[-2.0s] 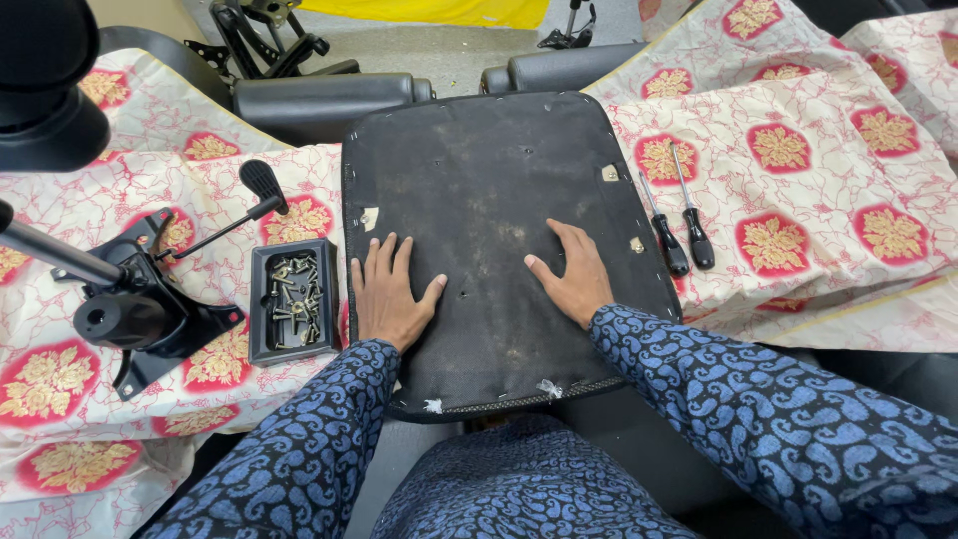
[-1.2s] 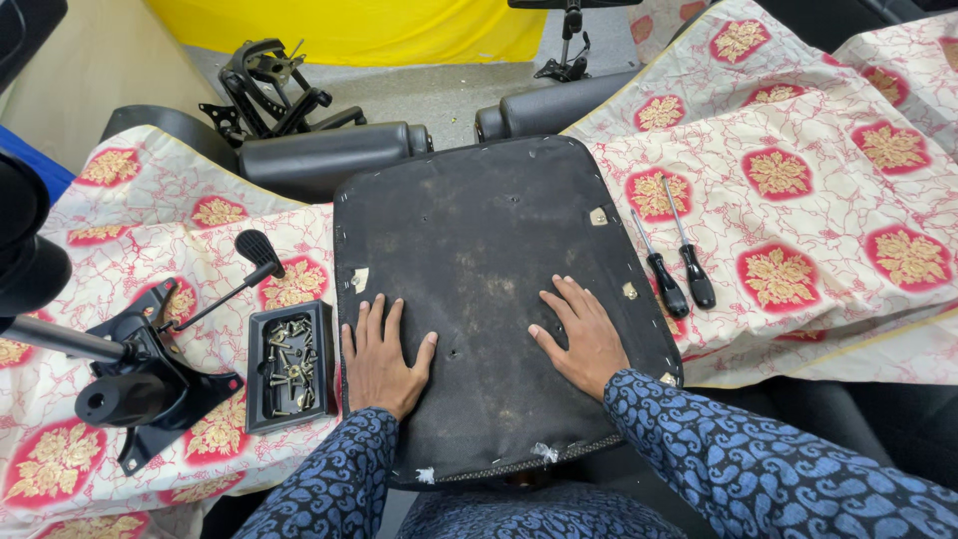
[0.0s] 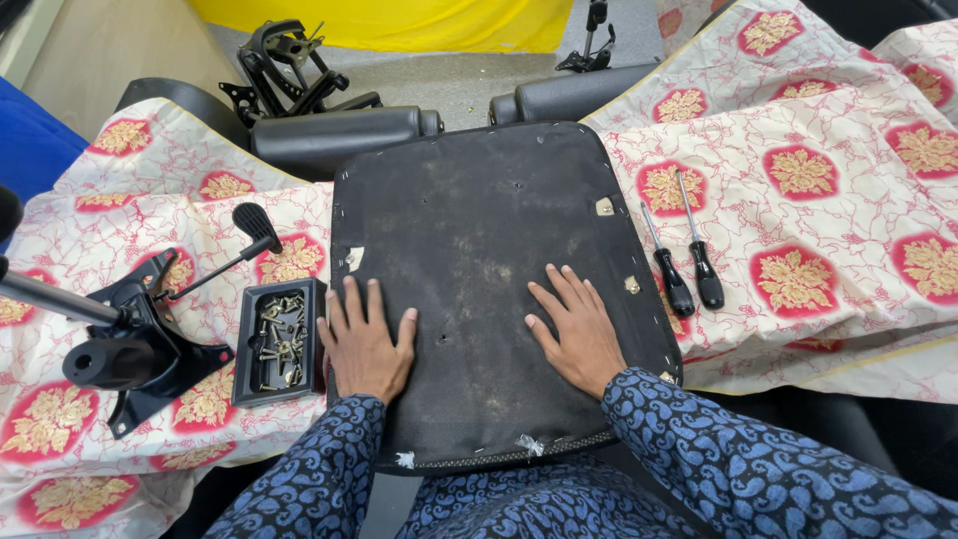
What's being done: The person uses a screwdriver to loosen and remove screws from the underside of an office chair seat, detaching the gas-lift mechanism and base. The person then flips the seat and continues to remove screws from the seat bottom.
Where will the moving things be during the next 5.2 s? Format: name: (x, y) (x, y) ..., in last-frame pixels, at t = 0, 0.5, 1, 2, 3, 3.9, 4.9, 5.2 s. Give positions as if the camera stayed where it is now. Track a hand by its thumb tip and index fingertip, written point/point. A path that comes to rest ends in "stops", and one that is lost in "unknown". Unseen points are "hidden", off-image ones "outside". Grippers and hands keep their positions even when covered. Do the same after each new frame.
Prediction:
left hand: (416, 313)/(373, 280) (454, 329)/(438, 273) unknown
right hand: (528, 328)/(531, 290) (555, 315)/(544, 266) (583, 287)/(578, 241) (544, 298)/(550, 270) (547, 300)/(552, 275) (545, 295)/(550, 271) (546, 295)/(551, 272) (560, 286)/(563, 267)

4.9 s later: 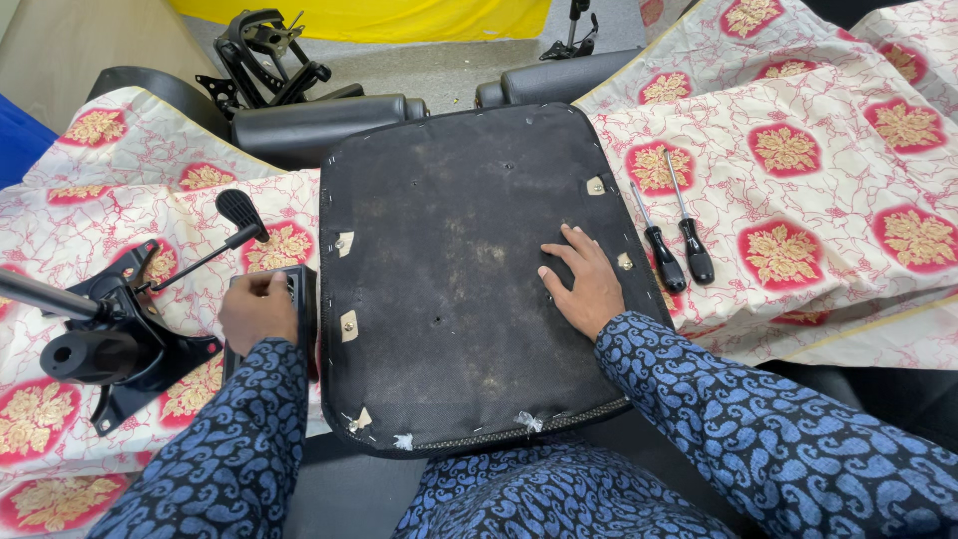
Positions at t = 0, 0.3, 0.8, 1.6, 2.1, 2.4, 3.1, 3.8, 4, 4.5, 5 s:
short black-handled screwdriver: (656, 241) (656, 241) (654, 240) (648, 237) (660, 204) (661, 171) (589, 182) (643, 141) (641, 142) (633, 128) (628, 122)
left hand: (279, 276)/(271, 284) (387, 270)/(374, 270) (408, 276)/(390, 268) stops
right hand: (542, 271)/(546, 249) (556, 262)/(558, 243) (657, 272)/(671, 253) (648, 264)/(666, 252) (686, 208)/(694, 203) (717, 167)/(723, 179) (590, 156)/(617, 117) (642, 131)/(688, 87) (639, 132)/(683, 88) (629, 112)/(659, 74) (631, 99)/(647, 72)

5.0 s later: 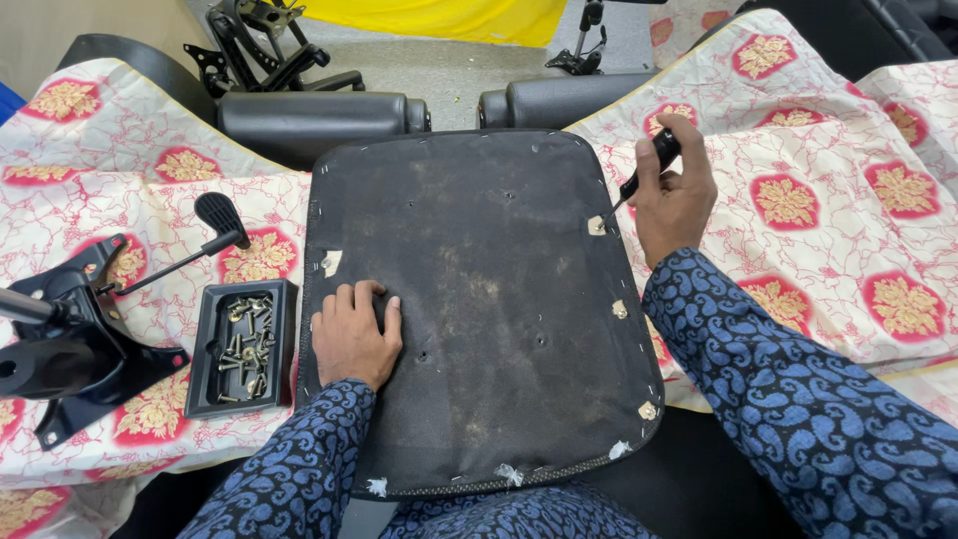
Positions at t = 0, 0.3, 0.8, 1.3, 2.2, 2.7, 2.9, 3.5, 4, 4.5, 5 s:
short black-handled screwdriver: (638, 178) (645, 174) (645, 174) (644, 177) (623, 172) (620, 172) (619, 172) (628, 176) (627, 177) (629, 181) (632, 173)
right hand: (642, 145)/(661, 120) (661, 133)/(676, 104) (681, 120)/(684, 101) (676, 115)/(682, 108) (651, 122)/(647, 110) (642, 123)/(642, 107) (641, 126)/(643, 116) (648, 121)/(654, 106) (644, 120)/(648, 109) (645, 122)/(650, 111) (653, 119)/(656, 108)

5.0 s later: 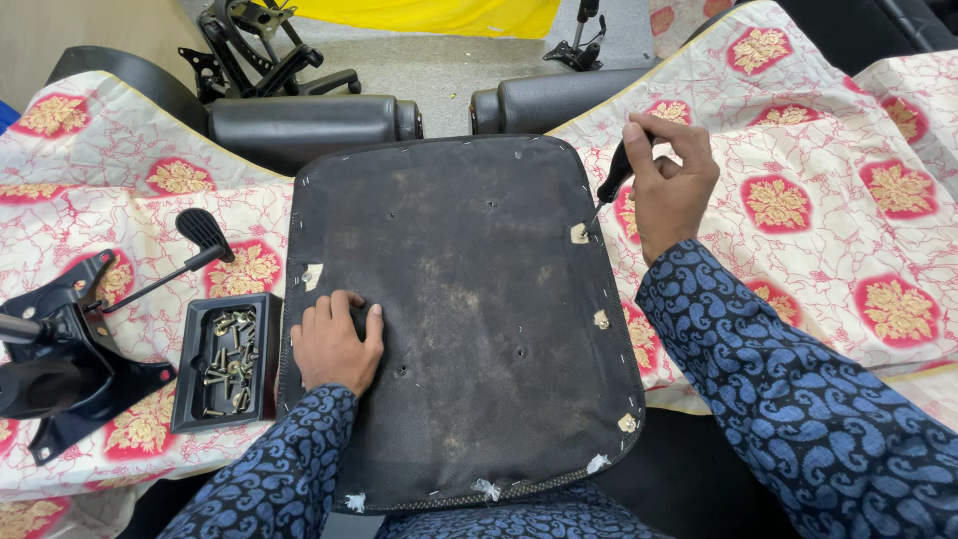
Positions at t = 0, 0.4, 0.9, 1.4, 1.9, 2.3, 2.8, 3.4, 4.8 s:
left hand: (377, 308)/(358, 302) (513, 274)/(501, 241) (577, 334)/(584, 256) (576, 334)/(589, 248) (577, 333)/(587, 249) (577, 333)/(587, 250) (578, 333)/(587, 250) (577, 335)/(586, 252) (460, 320)/(431, 257)
right hand: (633, 131)/(636, 119) (653, 131)/(649, 106) (630, 132)/(637, 119) (637, 135)/(639, 119) (647, 140)/(647, 123) (650, 139)/(642, 111) (628, 132)/(640, 104) (631, 129)/(638, 112) (643, 134)/(636, 107)

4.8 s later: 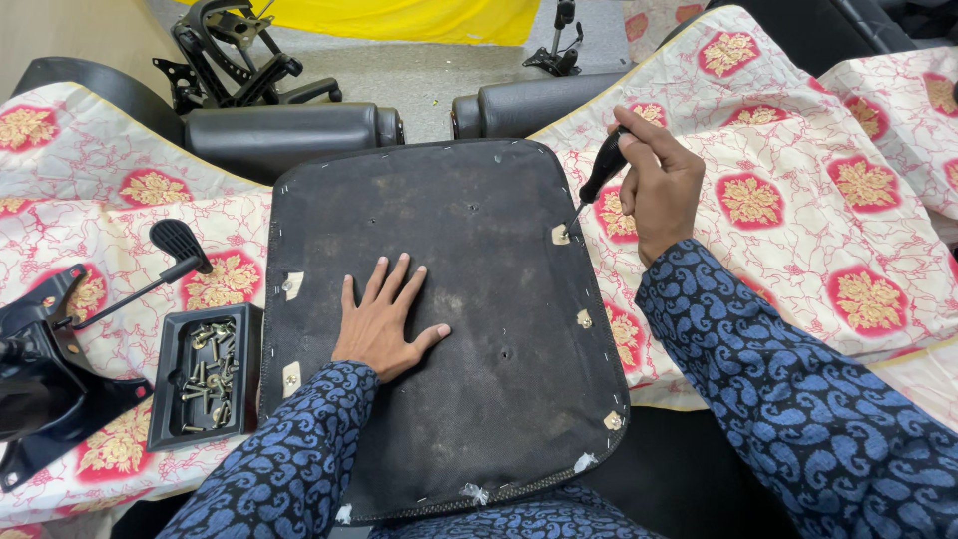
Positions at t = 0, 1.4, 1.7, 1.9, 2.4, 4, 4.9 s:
right hand: (624, 142)/(617, 117) (611, 133)/(614, 122) (610, 137)/(610, 118) (632, 138)/(618, 122) (637, 138)/(619, 117) (601, 134)/(606, 108) (620, 127)/(611, 121)

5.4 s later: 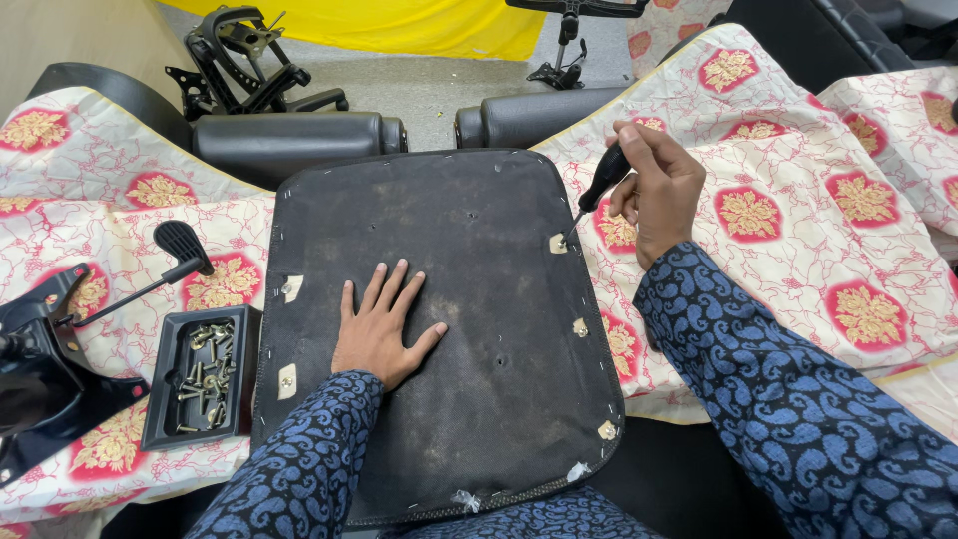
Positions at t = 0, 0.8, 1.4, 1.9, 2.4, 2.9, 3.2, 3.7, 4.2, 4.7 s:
right hand: (629, 137)/(616, 131) (620, 131)/(621, 115) (634, 141)/(629, 119) (627, 137)/(624, 116) (630, 129)/(617, 106) (621, 126)/(618, 108) (608, 121)/(613, 109) (603, 116)/(609, 114) (614, 123)/(618, 114) (619, 127)/(620, 124)

